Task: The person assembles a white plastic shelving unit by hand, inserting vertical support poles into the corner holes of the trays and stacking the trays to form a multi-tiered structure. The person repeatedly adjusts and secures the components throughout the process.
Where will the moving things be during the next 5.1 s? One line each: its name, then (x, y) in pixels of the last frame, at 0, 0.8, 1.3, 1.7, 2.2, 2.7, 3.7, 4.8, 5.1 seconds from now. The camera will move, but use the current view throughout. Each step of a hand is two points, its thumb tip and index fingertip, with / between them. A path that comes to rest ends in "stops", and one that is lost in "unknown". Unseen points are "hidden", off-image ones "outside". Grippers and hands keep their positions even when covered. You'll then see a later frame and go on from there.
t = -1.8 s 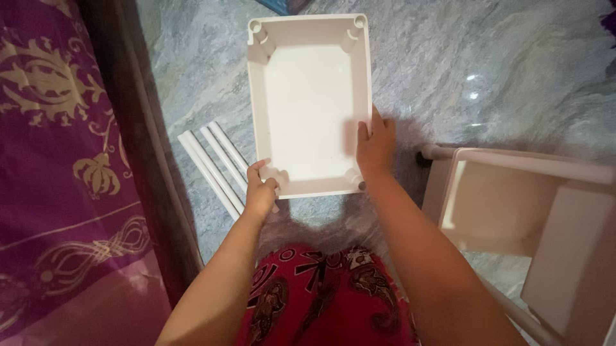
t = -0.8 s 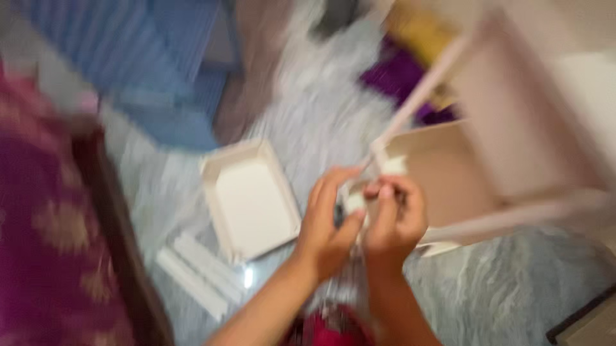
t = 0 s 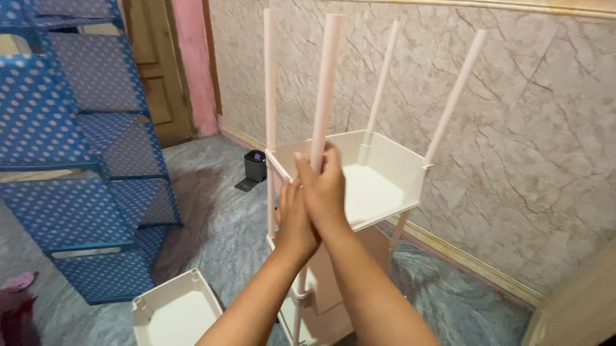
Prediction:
white plastic support pole: (324, 101) (313, 97) (313, 94) (304, 96) (302, 106) (299, 106) (281, 99) (131, 258) (127, 338)
white tiered shelving unit: (346, 235) (342, 237) (348, 232) (353, 240) (357, 243) (354, 245) (350, 240) (365, 272) (365, 272)
left hand: (328, 210)/(308, 175) (332, 205)/(313, 188) (322, 200)/(305, 178) (324, 212)/(302, 177) (322, 208)/(296, 173) (319, 212)/(297, 179) (315, 209)/(292, 174) (153, 299)/(143, 286) outside
right hand: (300, 156)/(315, 146) (291, 153)/(306, 169) (281, 147)/(295, 162) (281, 161)/(297, 174) (274, 158)/(288, 168) (283, 150)/(292, 162) (278, 141)/(280, 152) (157, 286)/(149, 292) outside

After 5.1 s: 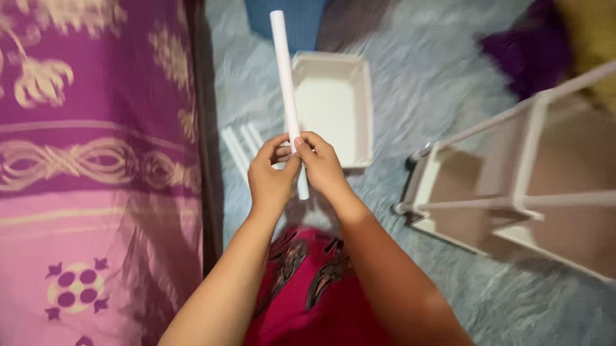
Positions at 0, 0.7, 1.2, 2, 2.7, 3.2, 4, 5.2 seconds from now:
white plastic support pole: (290, 104) (262, 159) (265, 164) (272, 157) (272, 157) hidden hidden hidden
white tiered shelving unit: (525, 187) (525, 187) (525, 187) (525, 187) (525, 187) (525, 187) outside outside
left hand: (298, 156)/(290, 137) (272, 183)/(268, 175) (272, 186)/(266, 181) (302, 135)/(300, 118) outside outside outside outside
right hand: (297, 141)/(290, 141) (275, 181)/(274, 171) (277, 187)/(272, 177) (331, 122)/(332, 111) outside unknown

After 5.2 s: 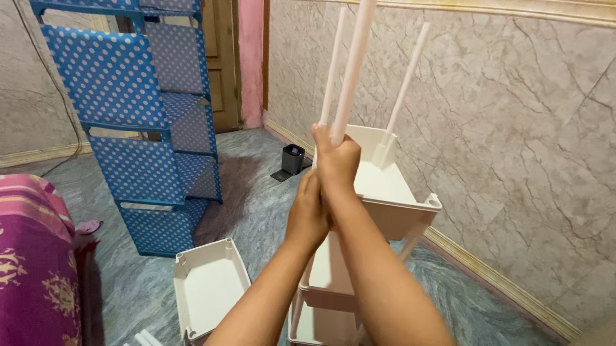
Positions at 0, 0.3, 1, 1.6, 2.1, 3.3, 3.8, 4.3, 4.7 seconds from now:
white plastic support pole: (350, 82) (344, 86) (350, 94) (345, 96) (339, 99) (336, 97) (294, 96) (212, 149) (166, 220)
white tiered shelving unit: (361, 235) (348, 238) (351, 241) (343, 236) (345, 237) (351, 239) (353, 221) stops
left hand: (330, 204)/(323, 174) (340, 214)/(324, 181) (327, 203)/(325, 178) (335, 212)/(324, 180) (336, 217)/(323, 186) (335, 219)/(320, 184) (305, 208)/(291, 160) (230, 212)/(228, 197) (188, 262)/(184, 252)
right hand: (315, 127)/(317, 139) (314, 134)/(323, 155) (314, 145)/(324, 154) (319, 141)/(325, 151) (313, 144)/(326, 164) (314, 146)/(317, 154) (300, 145)/(296, 151) (231, 195)/(229, 193) (190, 255)/(191, 249)

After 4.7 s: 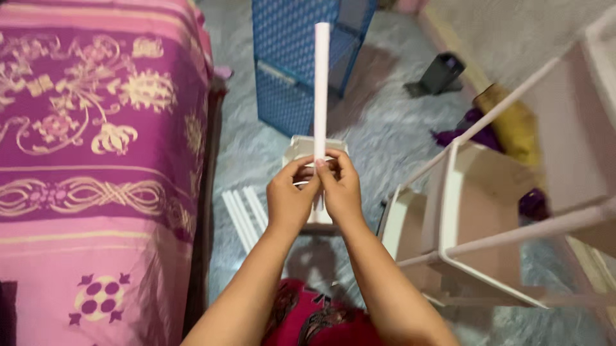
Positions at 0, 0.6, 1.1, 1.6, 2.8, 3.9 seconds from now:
white plastic support pole: (321, 115) (268, 209) (261, 241) (262, 240) (314, 224) hidden
white tiered shelving unit: (510, 202) (510, 202) (510, 202) (510, 202) (510, 202) (523, 232)
left hand: (320, 172)/(316, 157) (277, 237)/(272, 231) (274, 257)/(267, 253) (276, 254)/(272, 253) (463, 160)/(475, 131) outside
right hand: (319, 162)/(320, 154) (277, 232)/(279, 226) (273, 255)/(271, 249) (274, 256)/(274, 250) (472, 162)/(471, 141) outside

